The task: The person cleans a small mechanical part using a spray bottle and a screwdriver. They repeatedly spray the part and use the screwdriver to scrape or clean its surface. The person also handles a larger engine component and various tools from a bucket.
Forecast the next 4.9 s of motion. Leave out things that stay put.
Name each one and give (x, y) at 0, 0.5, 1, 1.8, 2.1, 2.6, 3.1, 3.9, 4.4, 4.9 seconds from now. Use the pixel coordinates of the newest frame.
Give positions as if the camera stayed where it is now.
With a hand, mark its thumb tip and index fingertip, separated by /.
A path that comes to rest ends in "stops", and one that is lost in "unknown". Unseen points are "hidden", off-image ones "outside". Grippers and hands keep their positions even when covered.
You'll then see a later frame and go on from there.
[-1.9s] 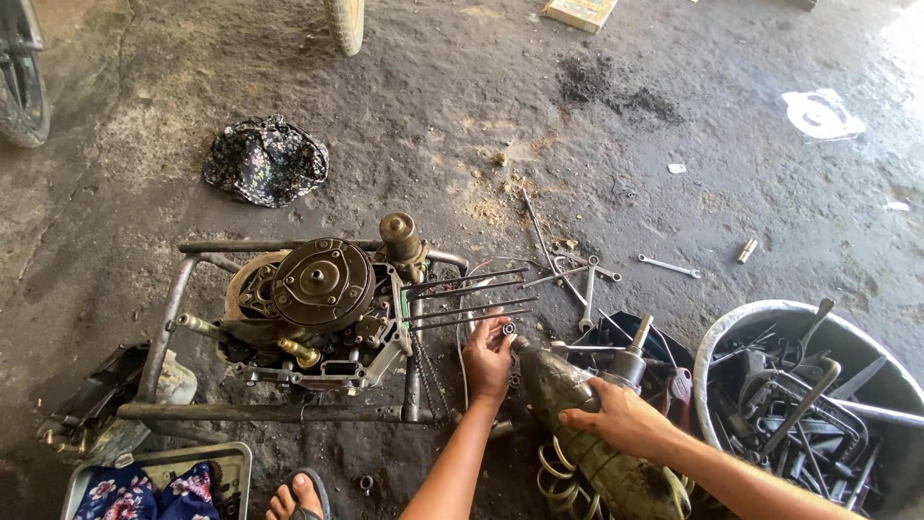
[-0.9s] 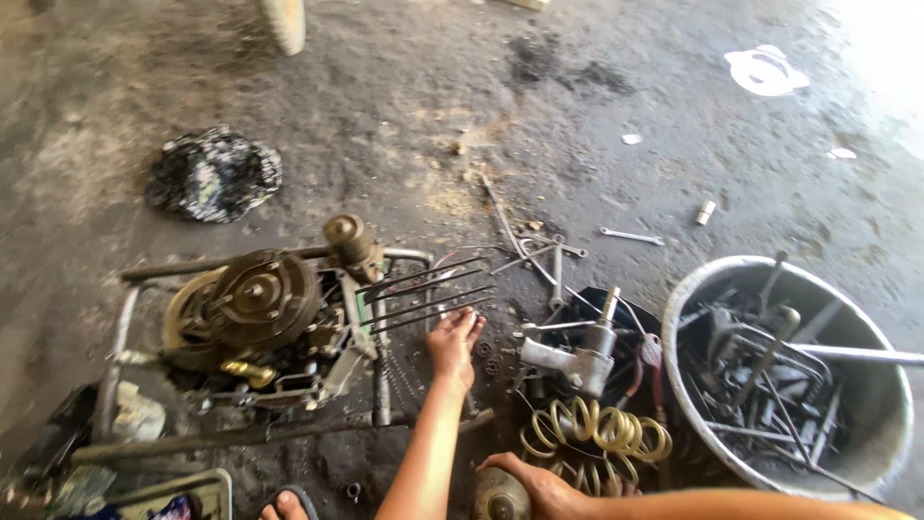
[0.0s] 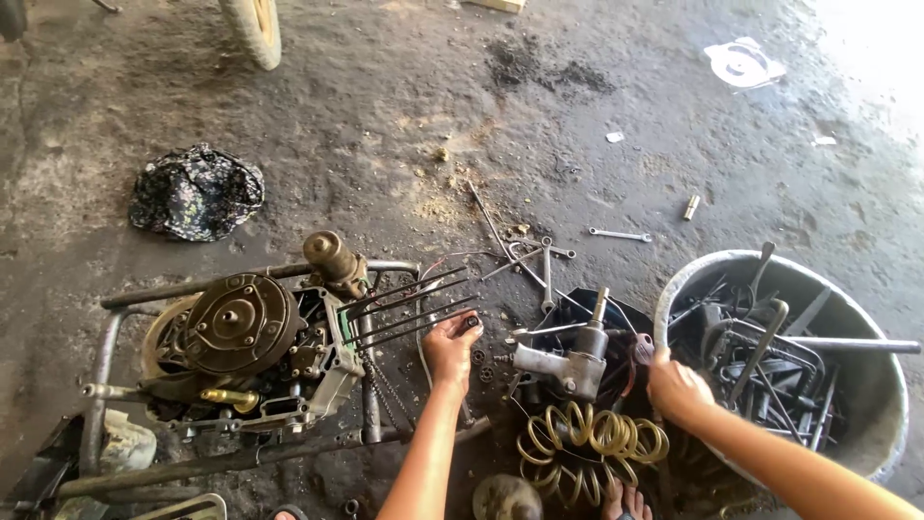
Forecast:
red air blow gun: (641, 355) (639, 352) (559, 339) (520, 344) (524, 340) (528, 337) (532, 337) (527, 351) stops
small ball bearing: (472, 321) (474, 319) (478, 302) (480, 300) (479, 300) (485, 301) (485, 303) (490, 311) stops
left hand: (480, 327)/(471, 311) (484, 325)/(474, 312) (487, 309)/(477, 295) (485, 306)/(479, 289) (484, 306)/(479, 289) (489, 309)/(485, 290) (484, 300)/(483, 292) (481, 307)/(484, 298) stops
right hand: (651, 367)/(660, 361) (635, 374)/(653, 336) (567, 364)/(564, 356) (536, 366)/(547, 359) (533, 367)/(545, 356) (538, 363)/(550, 357) (543, 364)/(554, 354) (539, 374)/(544, 355) stops

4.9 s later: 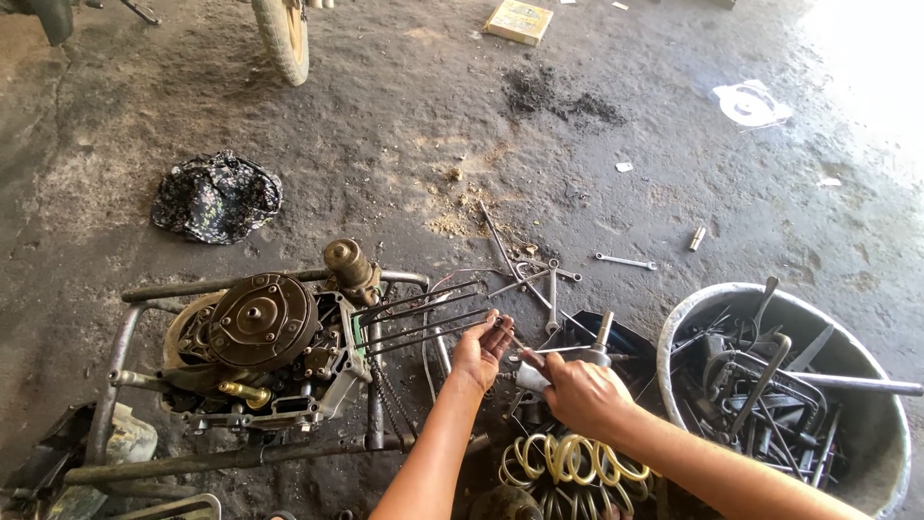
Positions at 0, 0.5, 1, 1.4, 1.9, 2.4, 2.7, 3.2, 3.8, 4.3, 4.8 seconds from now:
red air blow gun: (536, 361) (533, 362) (552, 354) (553, 352) (548, 356) (543, 361) (541, 363) (541, 361) (540, 366) stops
small ball bearing: (501, 325) (499, 323) (489, 325) (490, 331) (486, 323) (474, 321) (473, 321) (476, 329) (470, 330) stops
left hand: (489, 322)/(494, 313) (489, 317)/(494, 310) (489, 320)/(490, 316) (492, 323)/(490, 316) (490, 323)/(484, 310) (489, 321)/(473, 301) (489, 322)/(476, 301) (492, 327)/(486, 315) (488, 324)/(479, 317) stops

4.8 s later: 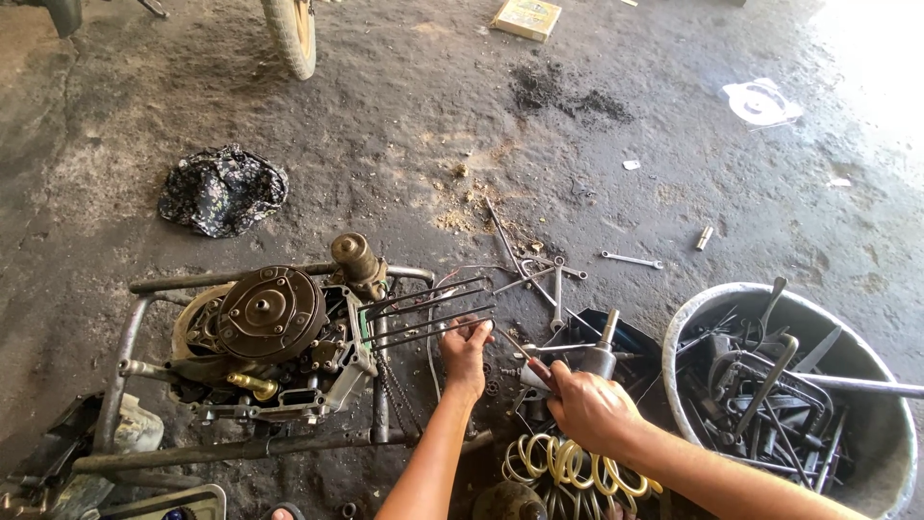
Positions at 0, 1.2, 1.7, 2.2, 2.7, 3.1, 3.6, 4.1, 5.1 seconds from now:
grimy plastic bottle: (510, 503) (510, 503) (510, 503) (510, 503) (510, 503) outside outside outside (536, 503)
red air blow gun: (540, 370) (582, 358) (652, 347) (661, 369) (650, 368) stops
small ball bearing: (469, 331) (505, 346) hidden hidden hidden hidden hidden hidden hidden
small ball bearing: (492, 387) (492, 387) (492, 387) (492, 387) (492, 387) (497, 394) (501, 389) (494, 376) (553, 382)
small ball bearing: hidden hidden hidden hidden (490, 371) (490, 371) (490, 371) (500, 378) (533, 400)
left hand: (489, 324)/(480, 316) (499, 331)/(507, 321) outside outside (465, 483)/(475, 478) (502, 404)/(496, 386) (504, 399)/(497, 378) (482, 379)/(493, 372) (563, 396)/(551, 363)
right hand: (554, 404)/(563, 391) (585, 389)/(575, 355) (637, 333)/(624, 318) (621, 391)/(607, 363) outside/(512, 494) outside/(504, 486) outside/(503, 478) outside/(515, 481) (557, 386)/(548, 357)

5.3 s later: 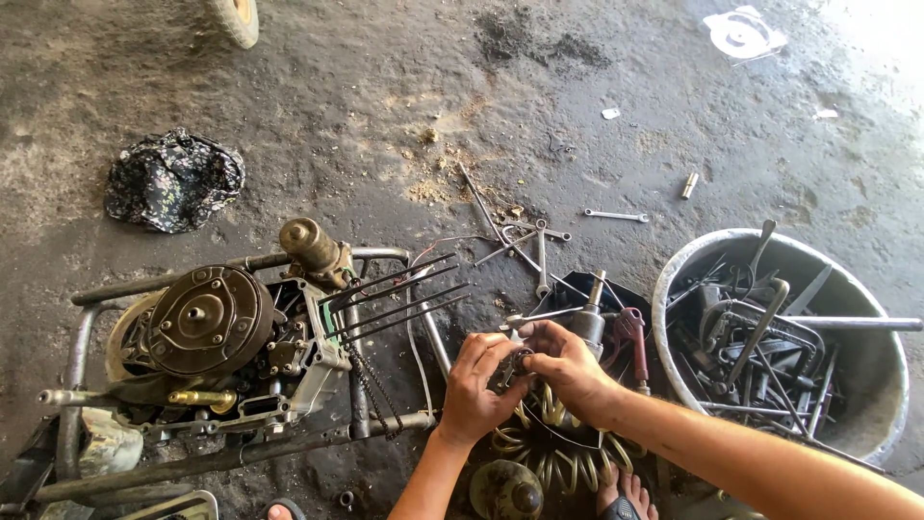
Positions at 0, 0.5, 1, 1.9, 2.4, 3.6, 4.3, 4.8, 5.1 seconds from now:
left hand: (532, 373)/(516, 343) (532, 371)/(517, 343) (532, 370)/(519, 342) (539, 367)/(526, 336) (526, 355)/(518, 326) (512, 375)/(497, 350) (528, 385)/(513, 350) stops
right hand: (526, 360)/(518, 333) (526, 360)/(521, 334) (525, 360)/(521, 334) (530, 357)/(525, 333) (537, 353)/(532, 331) (511, 372)/(502, 368) (518, 370)/(507, 372) stops

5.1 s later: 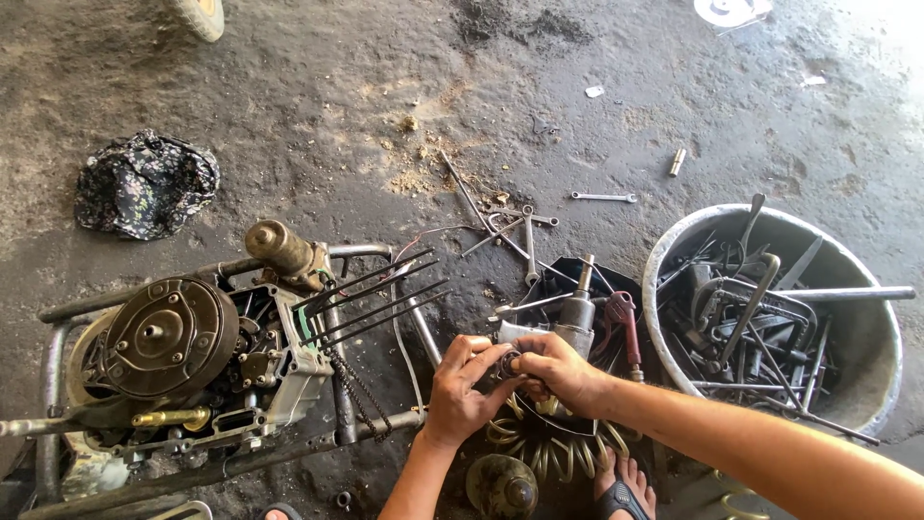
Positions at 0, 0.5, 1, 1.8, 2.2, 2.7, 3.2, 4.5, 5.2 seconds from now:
grimy plastic bottle: (501, 487) (501, 487) (501, 487) (501, 487) (501, 487) (501, 487) (501, 487) (506, 460) (560, 441)
small ball bearing: (510, 364) (511, 364) (542, 372) hidden hidden hidden (498, 368) (467, 360) (466, 362)
small ball bearing: (491, 376) (490, 371) (498, 356) (506, 351) (508, 354) (472, 350) (486, 346) (463, 342) (465, 342)
left hand: (523, 379)/(506, 345) (528, 381)/(508, 347) (516, 369)/(499, 338) (517, 367)/(500, 338) (515, 370)/(502, 340) (458, 343)/(483, 342) (469, 345)/(483, 345) (450, 343)/(458, 329) (450, 343)/(459, 331)
right hand: (514, 364)/(503, 365) (517, 363)/(504, 361) (519, 351)/(514, 354) (522, 349)/(515, 353) (519, 362)/(511, 359) (530, 356)/(526, 364) (504, 371)/(502, 352) (537, 507)/(514, 424) (536, 445)/(560, 394)

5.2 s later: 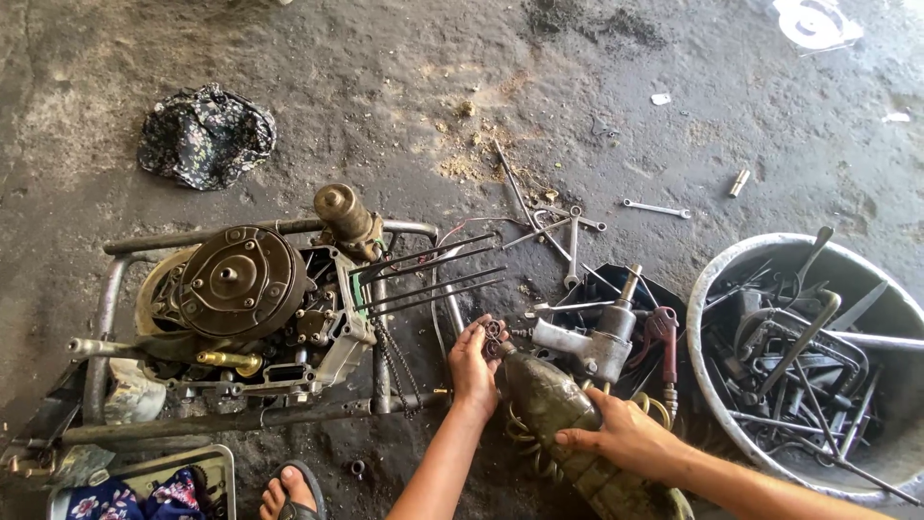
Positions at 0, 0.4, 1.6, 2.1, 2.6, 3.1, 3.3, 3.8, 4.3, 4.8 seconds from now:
grimy plastic bottle: (585, 436) (586, 435) (587, 432) (584, 434) (586, 439) (577, 440) (576, 431) (576, 426) (565, 433) (510, 494)
small ball bearing: (494, 329) (495, 329) (489, 328) (490, 327) (483, 322) (482, 324) (486, 327) (486, 327) (478, 317) (477, 316)
right hand: (560, 437)/(585, 392) (555, 427)/(580, 394) (557, 426)/(585, 396) (553, 429)/(581, 392) (555, 434)/(583, 400) (549, 439)/(574, 410) (546, 428)/(571, 399) (547, 422)/(572, 398) (549, 446)/(577, 412) (519, 507)/(499, 450)

